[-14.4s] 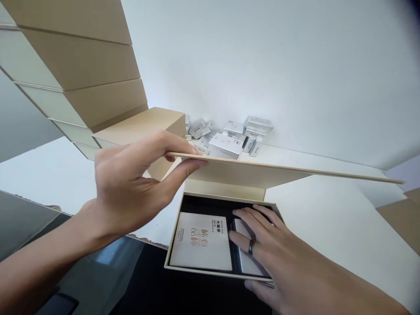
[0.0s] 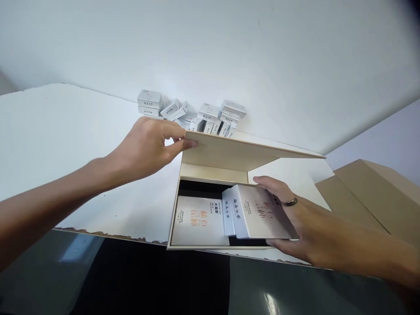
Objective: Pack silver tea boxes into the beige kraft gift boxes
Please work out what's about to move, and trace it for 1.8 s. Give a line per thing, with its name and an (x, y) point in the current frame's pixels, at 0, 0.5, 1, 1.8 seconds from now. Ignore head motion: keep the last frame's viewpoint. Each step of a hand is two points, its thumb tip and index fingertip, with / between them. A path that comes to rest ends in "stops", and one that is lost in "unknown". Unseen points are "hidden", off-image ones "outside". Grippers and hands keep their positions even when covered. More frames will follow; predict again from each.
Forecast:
silver tea box: (264, 213) (272, 208) (242, 225) (240, 227)
silver tea box: (231, 213) (237, 219) hidden hidden
right hand: (274, 236)/(259, 180) (282, 231)/(274, 175) (250, 270)/(224, 199) (243, 257)/(225, 230)

